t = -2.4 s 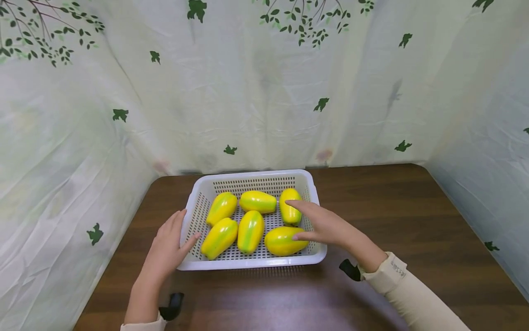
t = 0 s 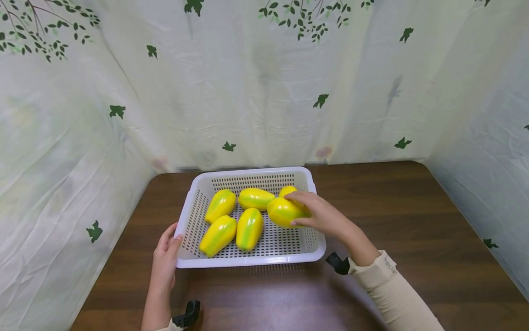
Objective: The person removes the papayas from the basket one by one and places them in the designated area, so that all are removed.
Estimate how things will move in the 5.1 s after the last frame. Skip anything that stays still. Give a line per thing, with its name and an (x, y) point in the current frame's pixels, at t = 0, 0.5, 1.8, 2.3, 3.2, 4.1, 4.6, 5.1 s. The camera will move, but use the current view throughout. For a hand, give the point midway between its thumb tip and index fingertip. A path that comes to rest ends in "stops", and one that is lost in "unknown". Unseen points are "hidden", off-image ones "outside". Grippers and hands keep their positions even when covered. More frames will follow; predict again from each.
yellow-green papaya: (286, 211) (312, 188) (336, 200) (336, 200) (336, 221) stops
yellow-green papaya: (289, 195) (289, 195) (289, 195) (289, 195) (289, 195) (289, 195) (289, 195) (285, 206)
right hand: (280, 212) (306, 188) (329, 196) (330, 194) (301, 177) (272, 182) (272, 189) (273, 198)

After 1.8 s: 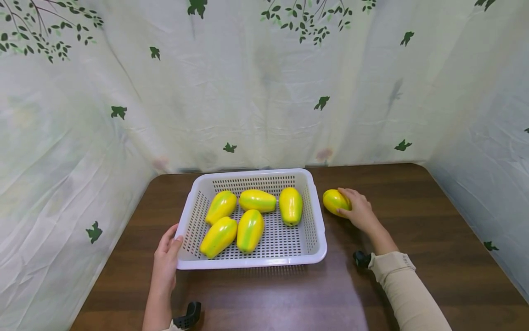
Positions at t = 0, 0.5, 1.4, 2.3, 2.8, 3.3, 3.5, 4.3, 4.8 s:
yellow-green papaya: (337, 202) (337, 202) (338, 224) stops
yellow-green papaya: (291, 206) (291, 206) (291, 206) (291, 206) (291, 206) (286, 207) (286, 208) (284, 192) (309, 185)
right hand: (330, 198) (331, 196) (302, 179) (273, 183) (273, 191) (274, 200) (273, 200) (274, 187) (302, 180)

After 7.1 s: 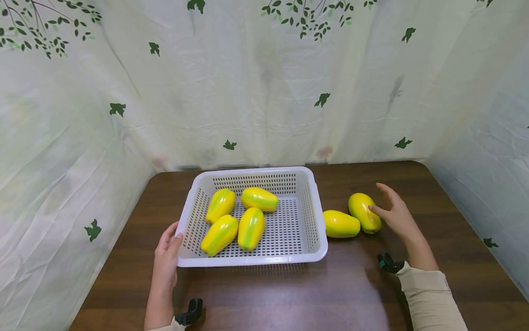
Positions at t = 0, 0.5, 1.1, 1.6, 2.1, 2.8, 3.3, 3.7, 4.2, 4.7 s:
yellow-green papaya: (260, 200) (260, 200) (260, 200) (260, 200) (260, 200) (260, 200) (259, 199) (257, 192) (263, 184) (274, 177)
right hand: (365, 194) (351, 179) (304, 169) (271, 173) (254, 182) (252, 193) (253, 195) (252, 189) (260, 183) (273, 177)

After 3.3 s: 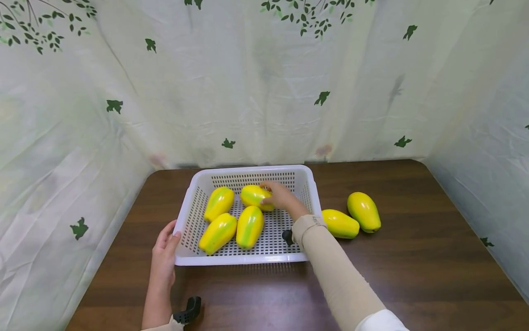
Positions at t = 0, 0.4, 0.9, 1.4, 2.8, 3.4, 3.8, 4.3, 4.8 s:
yellow-green papaya: (258, 198) (256, 191) (261, 184) (273, 177) (343, 220) (346, 244) (343, 237) (341, 233) (339, 234)
right hand: (252, 194) (251, 188) (259, 181) (272, 175) (345, 221) (345, 242) (341, 236) (338, 232) (341, 230)

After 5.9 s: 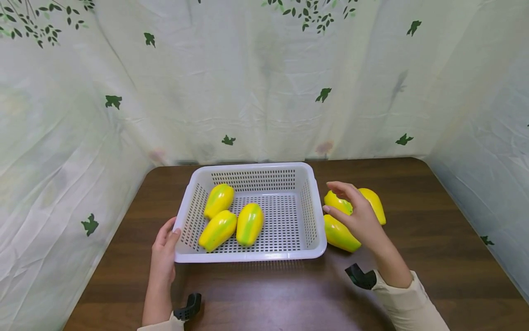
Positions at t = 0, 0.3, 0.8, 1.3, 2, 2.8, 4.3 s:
yellow-green papaya: (250, 224) (250, 224) (250, 224) (250, 224) (250, 224) (249, 226) (259, 197)
right hand: (319, 196) (304, 187) (273, 176) (248, 193) (240, 210) (242, 216) (259, 190)

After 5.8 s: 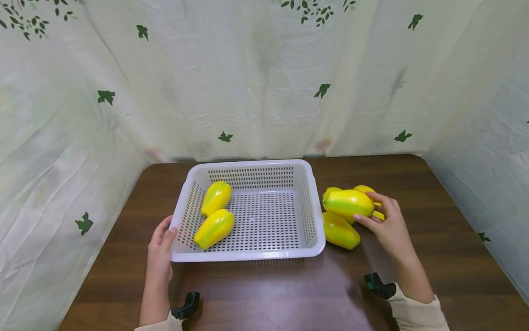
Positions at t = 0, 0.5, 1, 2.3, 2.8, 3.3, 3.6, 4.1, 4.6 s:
yellow-green papaya: (350, 204) (371, 222) (377, 234) (372, 236) stops
right hand: (353, 204) (374, 223) (380, 234) (377, 214) (363, 193) (332, 179) (306, 173) (263, 172) (236, 185)

